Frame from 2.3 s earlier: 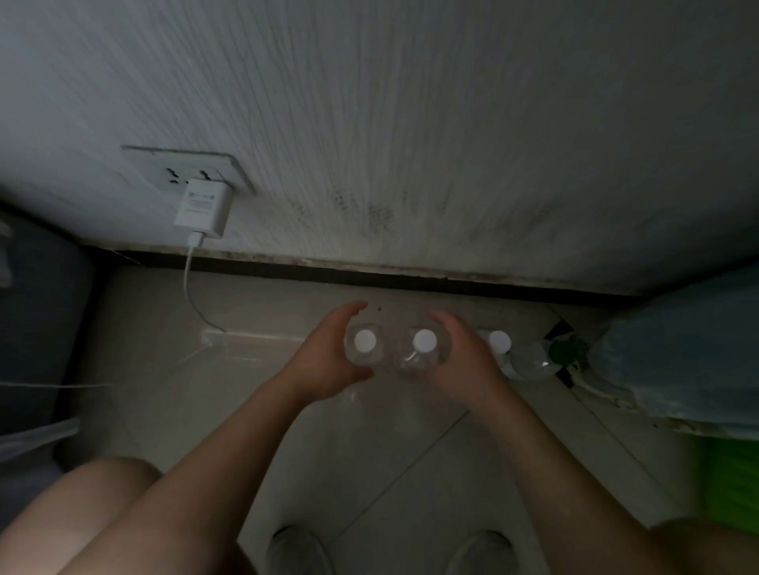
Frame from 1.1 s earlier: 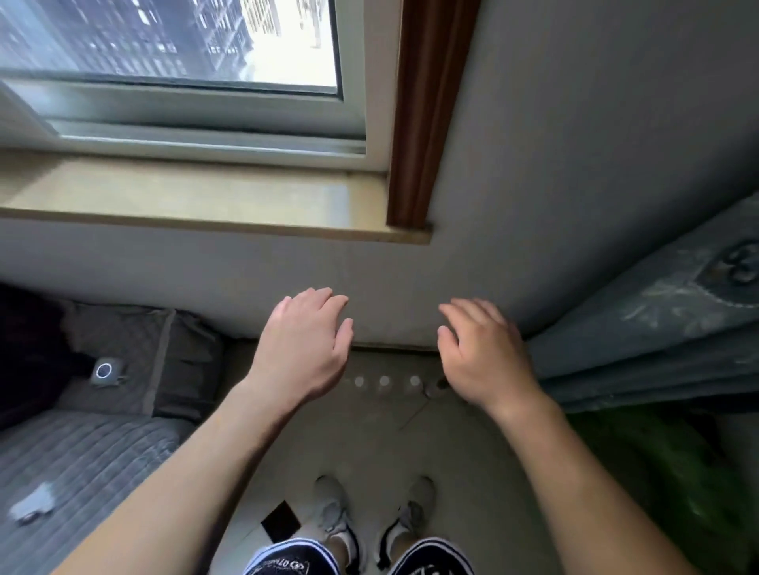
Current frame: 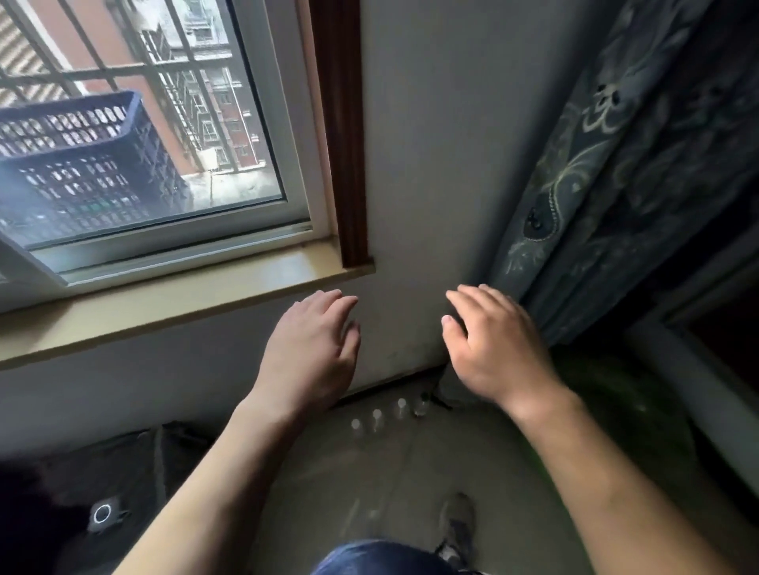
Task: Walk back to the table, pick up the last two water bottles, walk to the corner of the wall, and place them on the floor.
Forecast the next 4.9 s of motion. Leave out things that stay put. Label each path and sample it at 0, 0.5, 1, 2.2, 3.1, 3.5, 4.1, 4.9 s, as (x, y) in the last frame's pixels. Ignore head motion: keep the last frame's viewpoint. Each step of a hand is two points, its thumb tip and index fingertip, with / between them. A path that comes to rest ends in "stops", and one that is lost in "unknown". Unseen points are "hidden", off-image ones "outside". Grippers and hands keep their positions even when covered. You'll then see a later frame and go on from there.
left hand: (354, 324)/(352, 301) (422, 372)/(419, 343) (671, 532)/(650, 476) outside unknown
right hand: (448, 319)/(451, 300) (546, 400)/(549, 365) outside outside unknown

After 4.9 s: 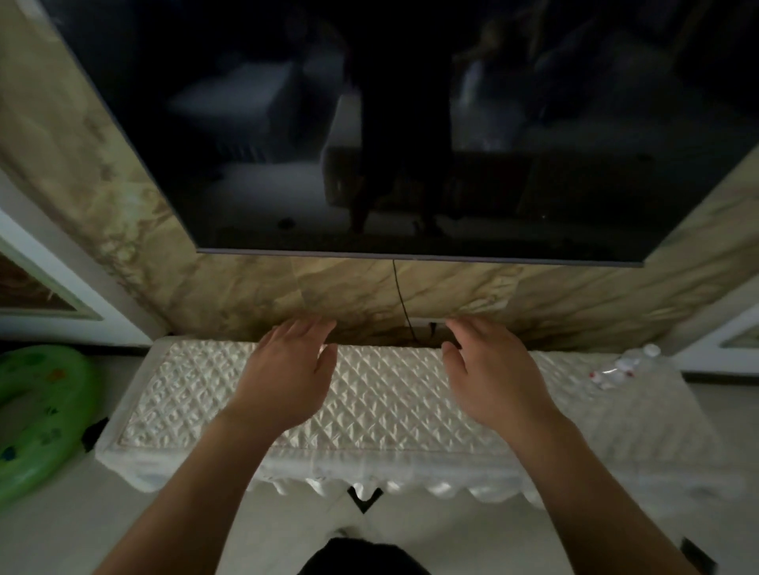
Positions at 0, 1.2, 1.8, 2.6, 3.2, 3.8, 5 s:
clear water bottle with white cap and red label: (613, 375) (613, 375) (613, 375) (613, 375) (613, 375) (609, 372) (744, 295)
clear water bottle with white cap and red label: (640, 360) (640, 360) (640, 360) (640, 360) (640, 360) (637, 360) outside
left hand: (330, 344)/(330, 322) (682, 302)/(654, 286) (747, 279)/(718, 265) (734, 325)/(686, 294) (640, 374)/(603, 348) (622, 380)/(598, 358) (752, 300)/(726, 277)
right hand: (446, 341)/(447, 318) outside outside outside/(735, 283) (670, 357)/(647, 329) (640, 373)/(624, 347) outside

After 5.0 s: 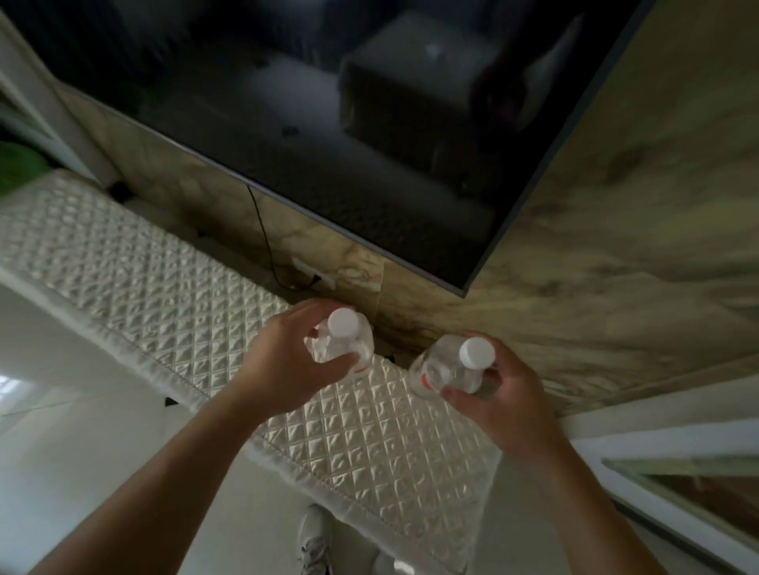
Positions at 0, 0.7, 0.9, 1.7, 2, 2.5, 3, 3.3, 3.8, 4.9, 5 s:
clear water bottle with white cap and red label: (344, 344) outside outside outside outside outside outside outside outside outside outside
clear water bottle with white cap and red label: (448, 366) (479, 536) outside outside outside outside outside outside outside outside outside
left hand: (360, 359)/(352, 312) (306, 520)/(258, 433) outside/(188, 504) outside outside outside outside outside outside outside outside
right hand: (442, 394)/(459, 342) (452, 558)/(491, 457) outside/(426, 523) outside outside outside outside outside outside outside outside

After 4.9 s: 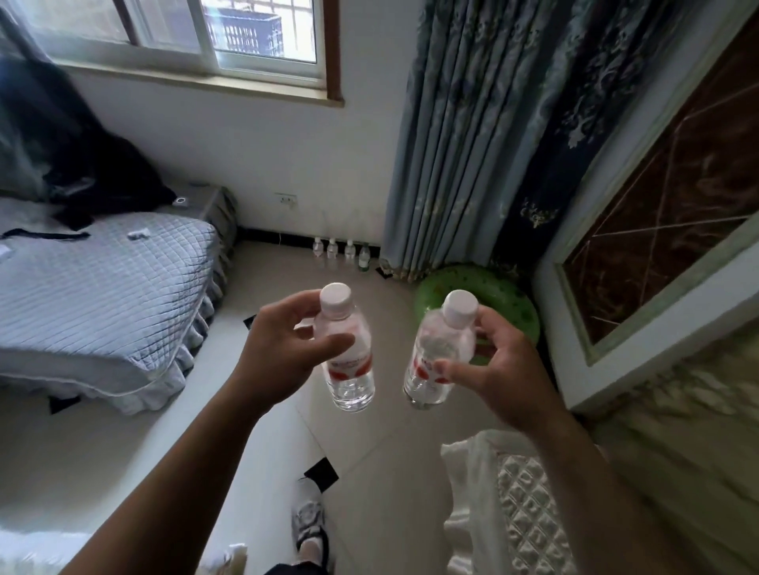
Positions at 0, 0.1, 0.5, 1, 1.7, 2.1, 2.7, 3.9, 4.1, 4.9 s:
clear water bottle with white cap and red label: (344, 349) (332, 314) (284, 213) (285, 153) (288, 88) (267, 83) (262, 98) (296, 225) (296, 230) (290, 245)
clear water bottle with white cap and red label: (440, 350) (419, 315) (353, 221) (334, 160) (329, 102) (304, 93) (284, 103) (307, 230) (307, 234) (301, 245)
left hand: (352, 339)/(345, 299) (339, 305)/(333, 272) (290, 206)/(289, 185) (288, 142)/(287, 135) (292, 82)/(286, 74) (271, 78)/(268, 73) (264, 99)/(265, 92) (296, 228)/(298, 221) (297, 233)/(299, 225) (291, 248)/(293, 241)
right hand: (435, 368)/(446, 314) (412, 330)/(426, 284) (346, 231)/(361, 202) (330, 165)/(339, 146) (327, 109)/(330, 91) (303, 100)/(305, 83) (281, 108)/(286, 98) (302, 233)/(308, 225) (303, 237)/(308, 230) (299, 246)/(301, 244)

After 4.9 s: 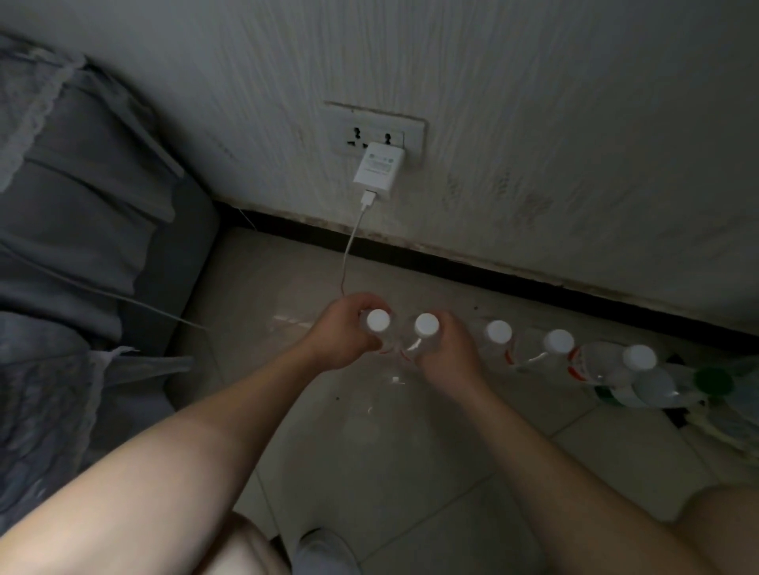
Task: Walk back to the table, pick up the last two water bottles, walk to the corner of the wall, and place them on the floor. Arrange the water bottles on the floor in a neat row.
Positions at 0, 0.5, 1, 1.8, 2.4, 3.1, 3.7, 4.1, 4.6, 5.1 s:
clear water bottle with white cap and red label: (376, 330) (378, 325) (391, 317) stops
clear water bottle with white cap and red label: (607, 363) (607, 363) (607, 363) (607, 363) (607, 363) (628, 371) (635, 334) (639, 331) (634, 326) (633, 323)
clear water bottle with green cap and green label: (664, 387) (664, 387) (664, 387) (664, 387) (664, 387) (662, 388) (659, 360) (655, 344) (656, 340) (653, 337)
left hand: (380, 346)/(388, 313) (378, 345)/(387, 308) (404, 334)/(412, 280) (616, 345)/(622, 280) (726, 365)/(718, 309) (649, 367)/(637, 338) (646, 330)/(642, 312) (640, 319)/(649, 306) (644, 332)/(640, 297) (651, 315)/(627, 302)
right hand: (410, 341)/(418, 331) (409, 345)/(424, 311) (420, 347)/(443, 288) (712, 371)/(715, 310) (749, 363)/(733, 312) (718, 391)/(683, 363) (707, 355)/(691, 325) (701, 335)/(696, 324) (700, 335)/(696, 321) (694, 323)/(695, 311)

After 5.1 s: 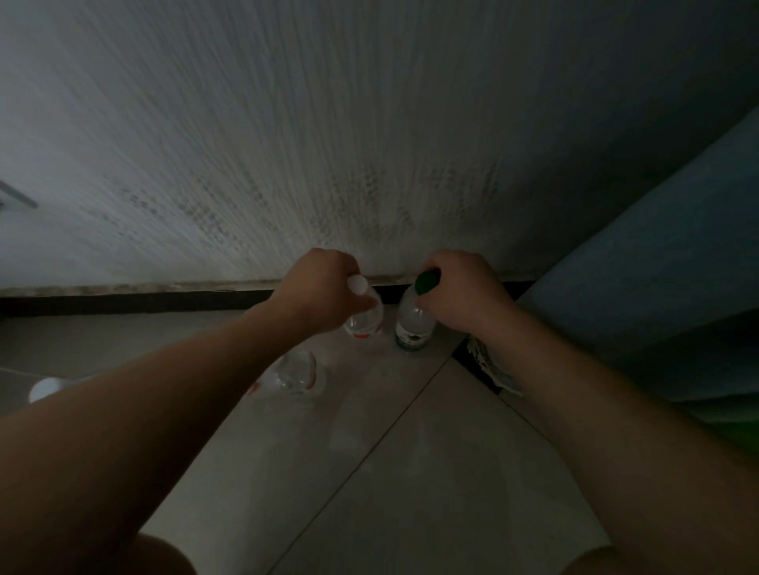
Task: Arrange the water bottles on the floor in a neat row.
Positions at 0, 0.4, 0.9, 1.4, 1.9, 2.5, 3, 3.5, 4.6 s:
clear water bottle with white cap and red label: (363, 309) (363, 306) (374, 308) (377, 309) (377, 307) (381, 311) (381, 308) (393, 301) (394, 301)
clear water bottle with green cap and green label: (416, 313) (416, 310) (416, 305) (416, 305) (415, 305) (415, 305) (422, 303) (429, 297) (429, 297)
left hand: (376, 296)/(353, 289) (372, 296)/(362, 279) (380, 303)/(375, 281) (394, 293)/(371, 285) (371, 286)/(377, 286) (400, 292)/(375, 275) (383, 288)/(371, 278) (391, 284)/(400, 258) (397, 287)/(400, 251)
right hand: (419, 292)/(424, 278) (421, 292)/(427, 281) (423, 286)/(429, 278) (421, 285)/(426, 274) (421, 283)/(424, 273) (419, 285)/(424, 272) (427, 285)/(432, 274) (437, 275)/(439, 263) (434, 284)/(442, 259)

